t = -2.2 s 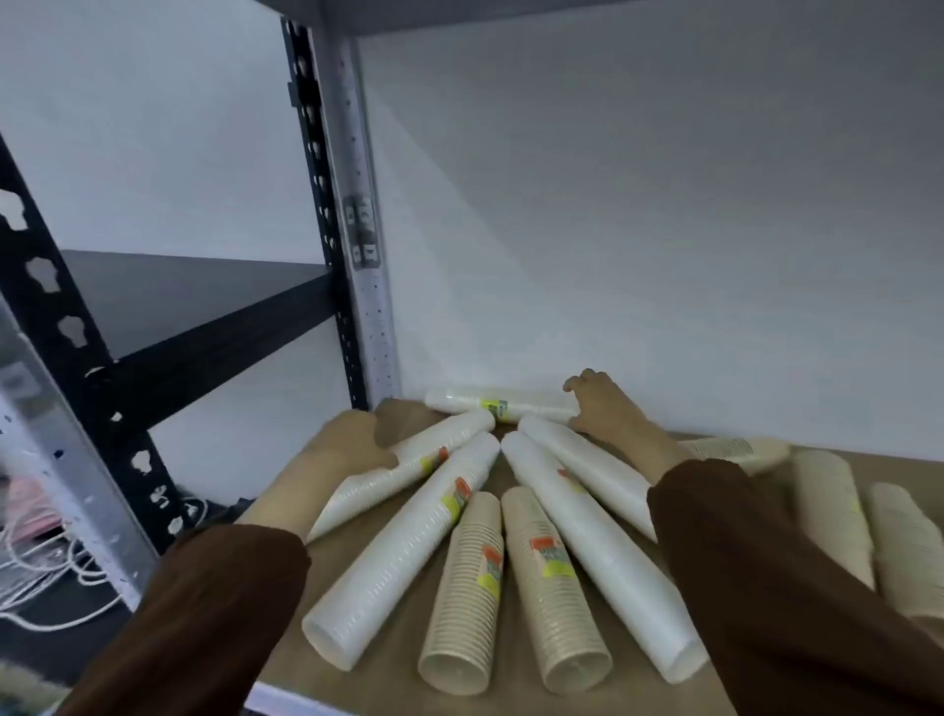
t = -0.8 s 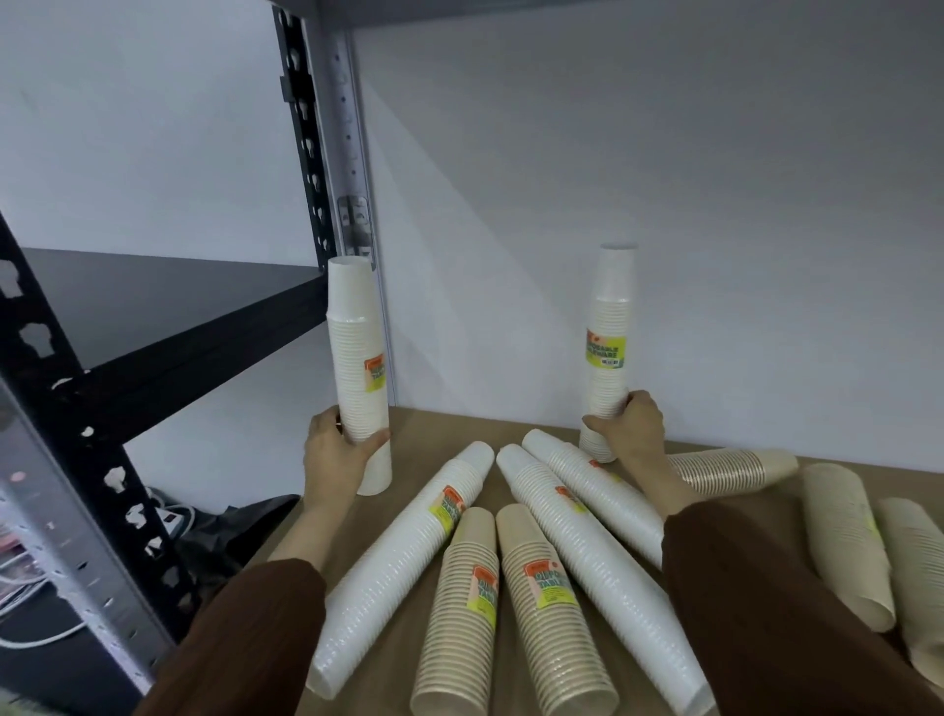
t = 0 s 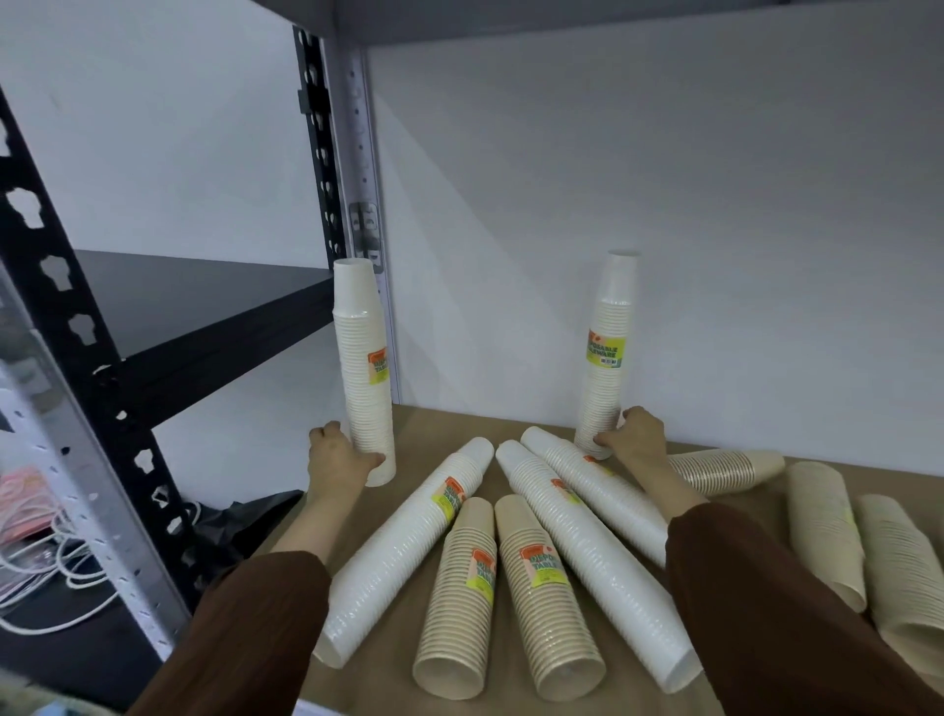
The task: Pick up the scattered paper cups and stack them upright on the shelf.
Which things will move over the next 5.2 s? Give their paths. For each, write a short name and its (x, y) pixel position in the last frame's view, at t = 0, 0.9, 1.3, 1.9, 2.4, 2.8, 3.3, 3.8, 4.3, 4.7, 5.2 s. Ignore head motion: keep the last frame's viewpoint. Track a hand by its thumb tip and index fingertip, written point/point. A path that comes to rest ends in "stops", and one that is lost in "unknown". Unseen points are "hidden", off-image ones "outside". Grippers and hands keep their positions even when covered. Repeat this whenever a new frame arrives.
tall white cup stack: (608, 351) (617, 265) stops
tall white cup stack: (406, 549) (395, 498) (356, 411) (360, 422) (349, 427) stops
tall white cup stack: (605, 493) (635, 482) (630, 400) (634, 406) (641, 402) stops
tall white cup stack: (597, 561) (597, 561) (597, 561) (597, 561) (597, 561) (600, 560) (581, 437) (597, 448) (601, 455) stops
short brown paper cup stack: (462, 598) (462, 598) (462, 598) (462, 598) (462, 598) (461, 591) (426, 488) (421, 502) (422, 497) stops
short brown paper cup stack: (546, 596) (546, 596) (546, 596) (546, 596) (546, 596) (546, 596) (546, 596) (546, 596) (546, 596) (546, 596) (488, 611)
left hand: (379, 456)/(340, 427) (420, 483)/(397, 457) (377, 425)/(332, 402) (386, 450)/(338, 423) (397, 543)/(366, 543) (501, 565)/(447, 547) (459, 500)/(401, 463) (451, 528)/(390, 482) (454, 565)/(395, 505) (404, 613)/(364, 577) (403, 608)/(366, 571)
right hand: (595, 438)/(625, 421) (597, 461)/(617, 455) (603, 408)/(648, 394) (596, 423)/(651, 407) (582, 525)/(621, 504) (575, 544)/(618, 517) (557, 486)/(599, 455) (560, 499)/(618, 474) (549, 535)/(614, 506) (536, 585)/(555, 590) (454, 587)/(507, 566)

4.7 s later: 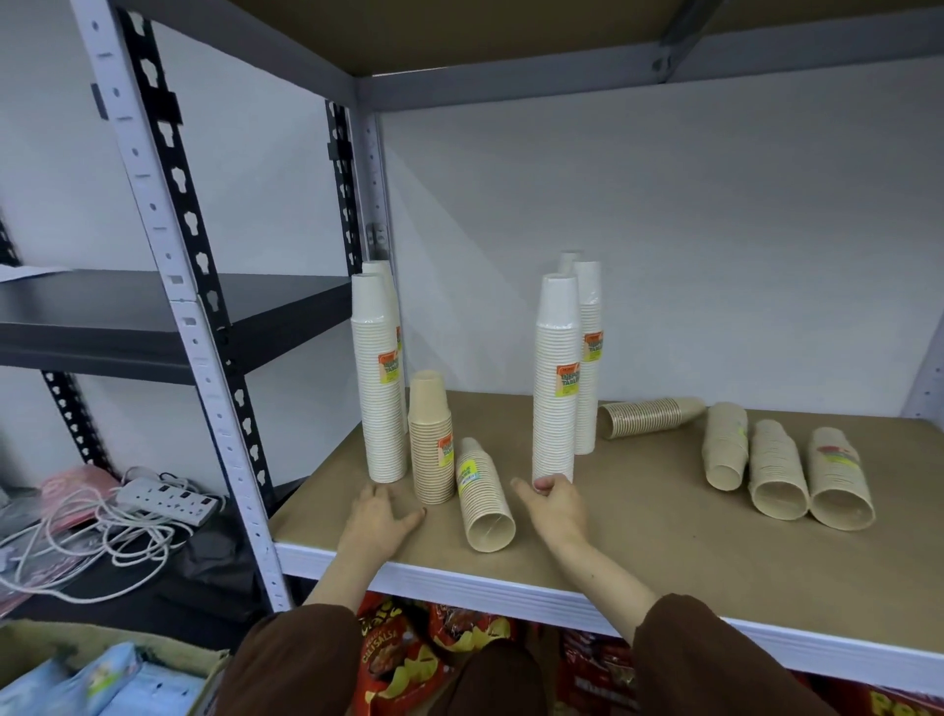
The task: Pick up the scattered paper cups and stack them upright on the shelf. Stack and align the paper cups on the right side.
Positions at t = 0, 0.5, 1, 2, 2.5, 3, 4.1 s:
short brown paper cup stack: (484, 496) (480, 498) (487, 437) stops
short brown paper cup stack: (726, 446) (726, 446) (726, 446) (726, 446) (726, 446) (726, 446) (776, 424)
short brown paper cup stack: (838, 478) (838, 478) (838, 478) (838, 478) (838, 478) (842, 476) (938, 447)
left hand: (422, 507)/(390, 491) (421, 504)/(391, 487) (421, 503)/(391, 487) (431, 512)/(422, 511) (654, 498)/(648, 485) (714, 436)/(707, 430) (766, 442)/(745, 407)
right hand: (515, 478)/(530, 487) (458, 479)/(495, 476) (474, 462)/(504, 431) (518, 507)/(521, 495) (694, 499)/(694, 493) (867, 472)/(882, 469) (897, 448)/(918, 458)

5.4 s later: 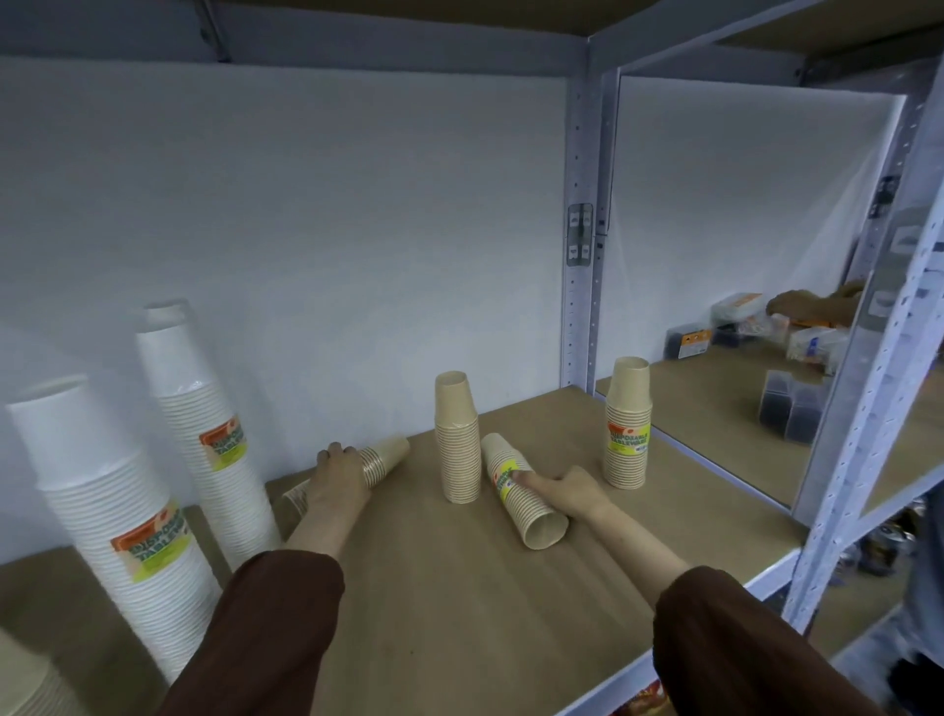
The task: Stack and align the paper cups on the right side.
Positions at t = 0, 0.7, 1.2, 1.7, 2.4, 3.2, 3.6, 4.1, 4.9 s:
short brown paper cup stack: (348, 475) (368, 447) (374, 455) (371, 456) (376, 457) (385, 461) (386, 462) (387, 454) (382, 471)
short brown paper cup stack: (457, 437) (457, 437) (457, 437) (457, 437) (460, 441) (455, 447) (454, 444) (452, 444) (452, 456)
short brown paper cup stack: (521, 492) (544, 426) (540, 437) (524, 449) stops
left hand: (360, 482)/(349, 452) (388, 458)/(355, 448) (395, 482)/(355, 454) (341, 418)/(321, 396) (364, 398)/(363, 390) (385, 398)/(376, 389) (380, 402)/(380, 387) (382, 399)/(381, 383) (326, 357)/(332, 335)
right hand: (514, 470)/(543, 494) (533, 456)/(566, 436) (527, 470)/(561, 444) (512, 465)/(519, 448) (448, 384)/(455, 374) (440, 386)/(453, 380) (448, 391)/(446, 375) (450, 393)/(444, 375) (398, 360)/(396, 343)

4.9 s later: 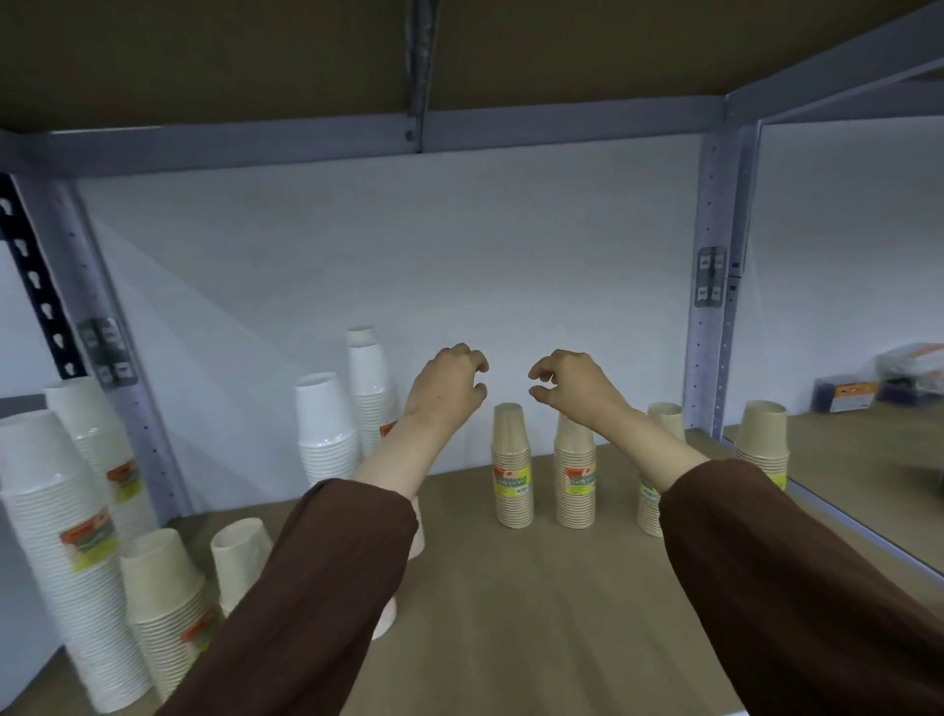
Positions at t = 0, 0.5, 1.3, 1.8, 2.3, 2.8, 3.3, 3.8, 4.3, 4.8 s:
tall white cup stack: (71, 561) (71, 561) (71, 561) (71, 561) (71, 561) (71, 561) (71, 561) (71, 561) (71, 561) (36, 577)
tall white cup stack: (379, 428) (379, 428) (382, 453) (381, 456) (382, 457) (388, 454) (389, 453) (389, 453) (393, 445) (393, 445)
short brown paper cup stack: (173, 613) (173, 613) (173, 613) (173, 613) (184, 636) (195, 614) (194, 610) stops
left hand: (477, 376)/(481, 359) (404, 320)/(408, 309) (251, 352)/(255, 356) (178, 430)/(184, 430) (190, 524)/(137, 548) (167, 544)/(174, 513) (178, 538)/(184, 512) (171, 537)/(172, 497) outside (42, 407)/(7, 381)
right hand: (533, 384)/(530, 370) (468, 377)/(467, 358) (366, 361)/(359, 323) (367, 365)/(358, 337) (367, 366)/(360, 339) (365, 365)/(374, 337) (365, 363)/(374, 336) (363, 367)/(378, 333) (310, 309)/(317, 288) (187, 478)/(207, 444)

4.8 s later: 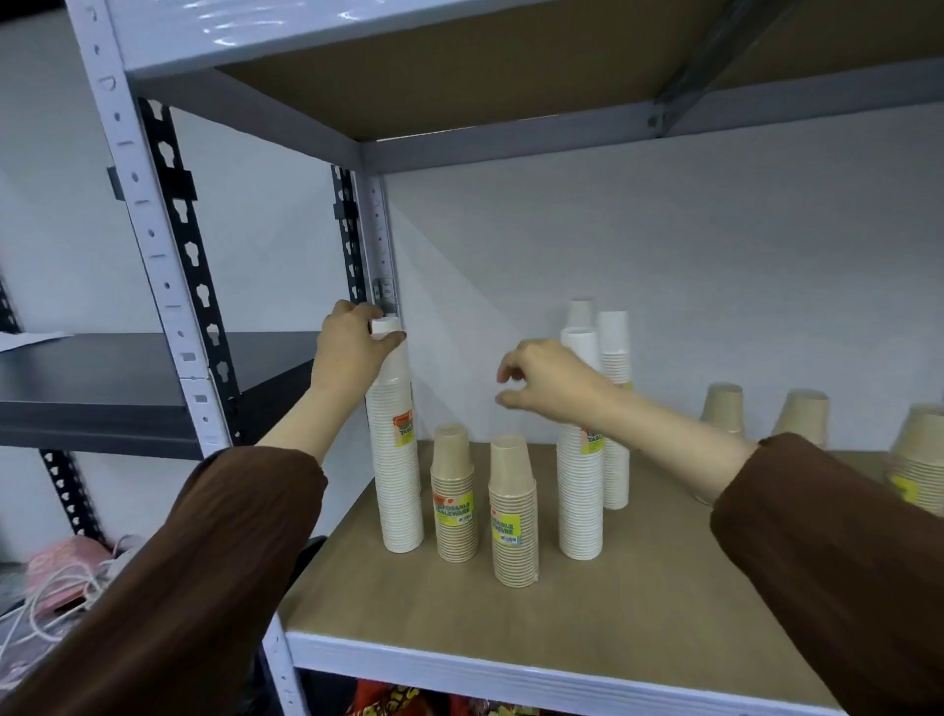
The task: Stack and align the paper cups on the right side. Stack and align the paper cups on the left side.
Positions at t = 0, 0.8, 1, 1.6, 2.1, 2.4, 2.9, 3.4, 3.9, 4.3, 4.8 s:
tall white cup stack: (394, 438) (375, 449) (376, 449) (381, 446) (382, 442) (380, 442) (395, 512) stops
short brown paper cup stack: (721, 413) (721, 413) (721, 413) (721, 413) (721, 413) (721, 413) (721, 413) (721, 413) (721, 413) (739, 436) (744, 451)
short brown paper cup stack: (801, 418) (801, 418) (801, 418) (801, 418) (801, 418) (801, 418) (801, 418) (801, 418) (801, 418) (818, 443) (804, 445)
left hand: (401, 328)/(377, 309) (366, 351)/(375, 333) (367, 350)/(377, 333) (381, 354)/(387, 336) (375, 349)/(375, 330) (375, 337)/(376, 320) (516, 376)/(523, 368) (705, 430)/(695, 407) (730, 421)/(684, 395) (739, 445)/(706, 417) (748, 456)/(705, 431)
right hand: (492, 389)/(496, 370) (506, 458)/(495, 435) (504, 459)/(493, 429) (510, 462)/(501, 431) (510, 466)/(503, 431) (499, 440)/(503, 419) (577, 431)/(581, 417) (768, 417)/(765, 396) (803, 417)/(844, 383) (786, 440)/(811, 426) (755, 440)/(781, 433)

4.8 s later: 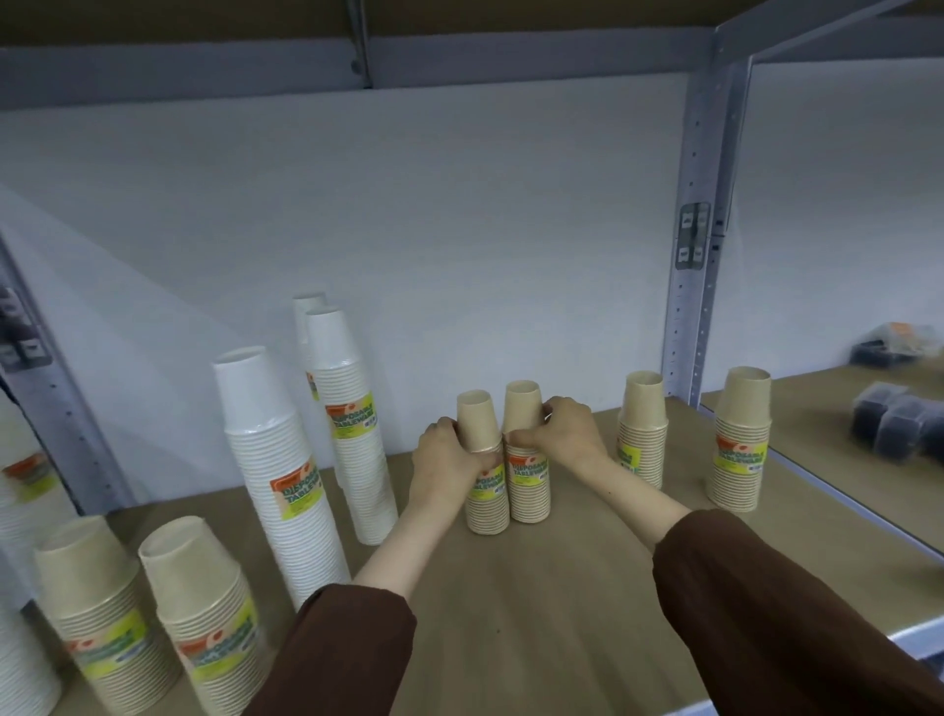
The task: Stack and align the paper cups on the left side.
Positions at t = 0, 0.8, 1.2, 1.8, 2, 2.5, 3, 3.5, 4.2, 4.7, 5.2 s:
short brown paper cup stack: (482, 462) (483, 465) (509, 461) stops
short brown paper cup stack: (527, 452) (531, 458) (559, 453) stops
short brown paper cup stack: (642, 434) (642, 434) (642, 434) (642, 434) (646, 442) (650, 444) (645, 455) (537, 490) (490, 504) (489, 499) (489, 495)
short brown paper cup stack: (739, 438) (739, 438) (739, 438) (753, 441) (747, 441) (740, 439) (718, 442) (618, 480) (549, 493) (544, 485) (539, 484)
left hand: (501, 454)/(464, 432) (503, 520)/(469, 490) (503, 544)/(484, 517) (641, 467)/(601, 427) (649, 465)/(608, 408) (665, 471)/(627, 422) (671, 475)/(614, 437) (567, 503)/(505, 471) (525, 530)/(462, 504) (513, 567)/(470, 530) (518, 557)/(468, 525)
right hand: (507, 435)/(533, 420) (523, 493)/(541, 464) (550, 502)/(567, 466) (739, 463)/(764, 436) (741, 451)/(784, 420) (730, 454)/(753, 425) (709, 455)/(731, 419) (608, 500)/(631, 453) (538, 539)/(559, 492) (544, 552)/(559, 509) (540, 549)/(556, 505)

